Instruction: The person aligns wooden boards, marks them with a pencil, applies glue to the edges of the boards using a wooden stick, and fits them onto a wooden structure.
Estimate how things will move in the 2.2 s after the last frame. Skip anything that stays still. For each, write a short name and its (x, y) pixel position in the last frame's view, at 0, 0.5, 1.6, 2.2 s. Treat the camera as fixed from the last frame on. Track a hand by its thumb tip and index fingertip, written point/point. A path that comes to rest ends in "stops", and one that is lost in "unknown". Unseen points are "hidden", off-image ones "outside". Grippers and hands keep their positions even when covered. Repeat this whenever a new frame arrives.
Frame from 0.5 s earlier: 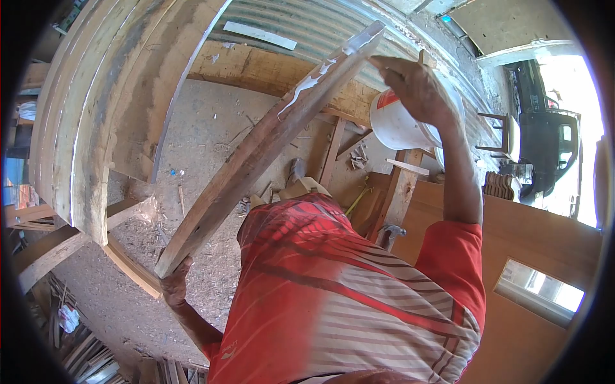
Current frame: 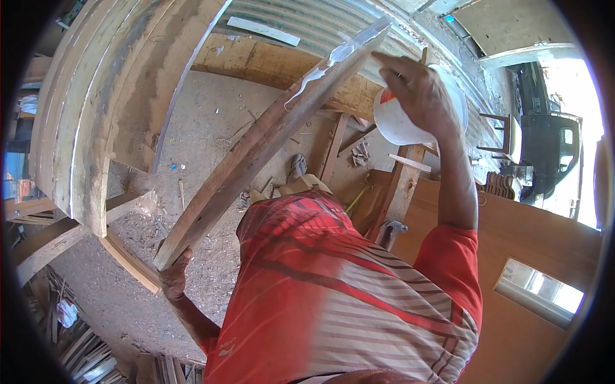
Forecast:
long curved wooden board: (264, 140) (262, 141) (250, 157) (242, 165)
thin wooden glue stick: (367, 52) (339, 80) (300, 115) (263, 160)
right hand: (388, 73)/(379, 55) (371, 97)/(358, 83) (325, 139)/(309, 116) (295, 179)/(272, 161)

